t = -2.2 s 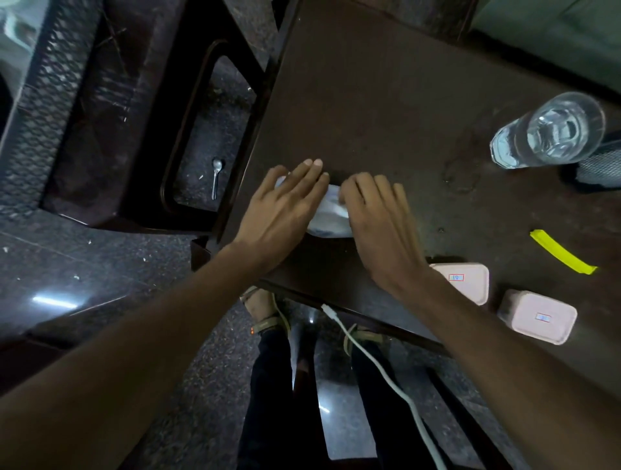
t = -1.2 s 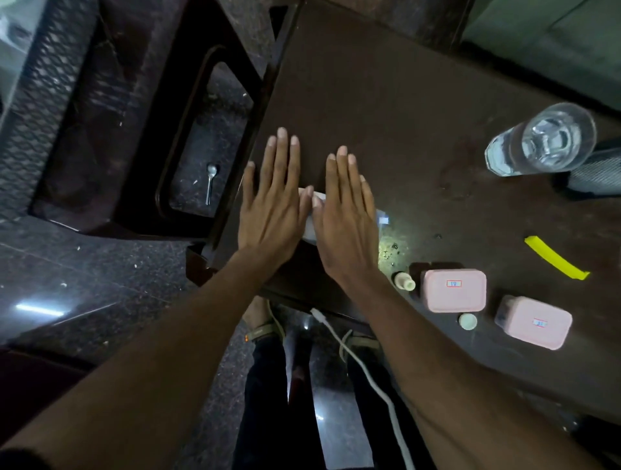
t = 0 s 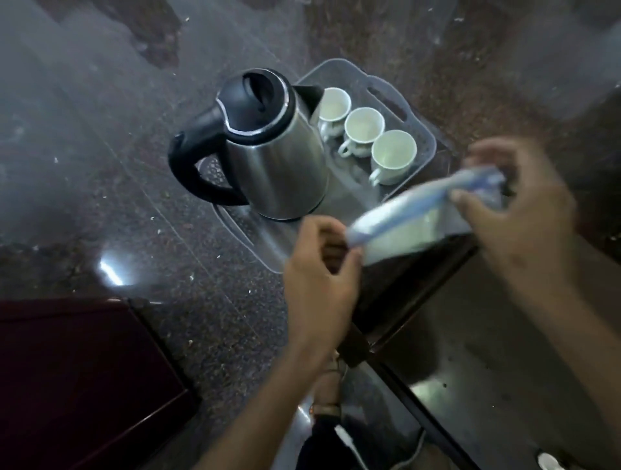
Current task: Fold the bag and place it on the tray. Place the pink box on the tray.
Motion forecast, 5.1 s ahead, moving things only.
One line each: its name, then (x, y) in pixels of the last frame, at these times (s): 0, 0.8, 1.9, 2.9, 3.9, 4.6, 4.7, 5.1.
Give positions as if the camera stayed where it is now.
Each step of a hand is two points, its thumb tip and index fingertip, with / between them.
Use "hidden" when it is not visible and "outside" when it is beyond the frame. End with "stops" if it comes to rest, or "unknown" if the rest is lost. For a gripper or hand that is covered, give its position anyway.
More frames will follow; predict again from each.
clear plastic bag with blue strip: (422, 215) (324, 214) (298, 226) stops
pink lidded box: outside outside outside outside (361, 176) (353, 188) (353, 188) (351, 196)
left hand: (357, 249)/(344, 232) (298, 234)/(301, 226) (507, 331)/(514, 300) outside (364, 208)/(350, 166) (353, 203)/(359, 181) (361, 205)/(371, 191) (521, 270)/(527, 242)
right hand: (451, 196)/(472, 153) (338, 196)/(333, 180) (554, 406)/(549, 364) outside (387, 194)/(378, 167) (374, 211)/(360, 203) (375, 215)/(359, 200) (574, 380)/(566, 328)

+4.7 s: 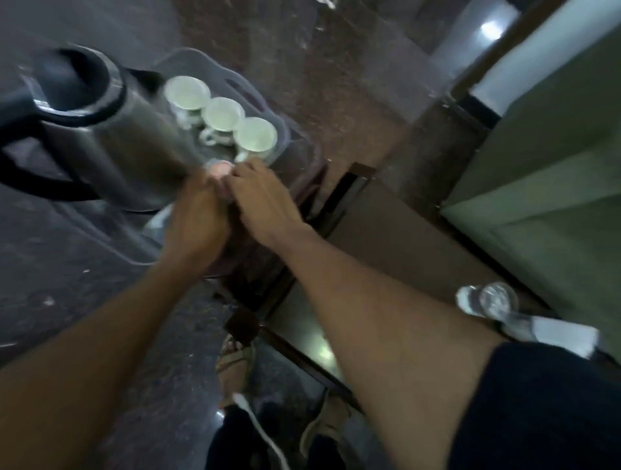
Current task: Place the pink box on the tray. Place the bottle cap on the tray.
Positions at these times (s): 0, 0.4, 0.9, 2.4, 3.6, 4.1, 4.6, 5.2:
pink lidded box: (482, 425) (482, 425) (476, 424) (231, 171) hidden (174, 225) stops
round white bottle cap: (438, 417) (438, 417) (438, 417) (438, 417) (438, 417) (438, 417) (438, 417) (423, 340)
left hand: (224, 188)/(234, 175) (352, 228)/(354, 206) (476, 431)/(489, 392) (219, 207)/(196, 159) (199, 234)/(185, 209) (473, 349)/(474, 321) (429, 397)/(426, 366) (408, 369)/(411, 354)
right hand: (239, 196)/(225, 184) (400, 304)/(394, 269) outside/(522, 429) (266, 188)/(247, 152) (283, 258)/(260, 222) (557, 448)/(545, 404) (495, 431)/(495, 409) (452, 415)/(451, 394)

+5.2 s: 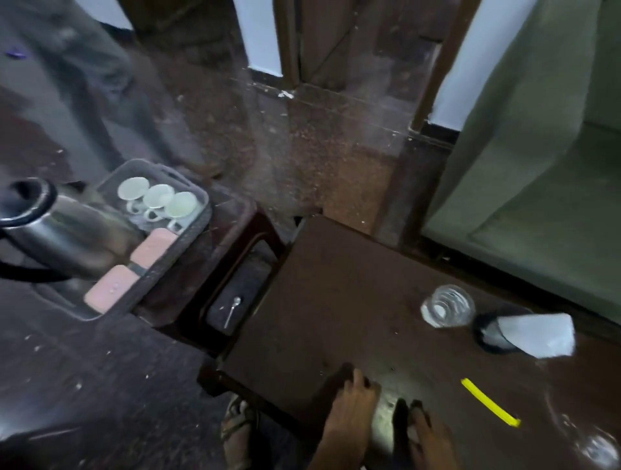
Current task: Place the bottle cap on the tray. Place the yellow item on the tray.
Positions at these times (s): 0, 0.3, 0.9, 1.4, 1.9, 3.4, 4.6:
white nozzle-shaped bottle cap: hidden (271, 304) (70, 265) hidden hidden hidden (56, 287)
round white bottle cap: (365, 357) (338, 310) hidden hidden (115, 228) hidden hidden
yellow sealing clip: (490, 403) (490, 403) hidden hidden hidden (460, 385) (142, 262)
left hand: (362, 395)/(371, 379) (273, 319)/(279, 298) (97, 271)/(96, 265) (95, 291)/(100, 269) (88, 288)/(87, 274) (425, 392)/(444, 378) (95, 283)/(107, 267)
right hand: (419, 444)/(423, 420) (337, 313)/(334, 304) (130, 250)/(118, 244) (140, 248)/(133, 237) (171, 237)/(160, 219) (485, 400)/(473, 382) (138, 248)/(127, 245)

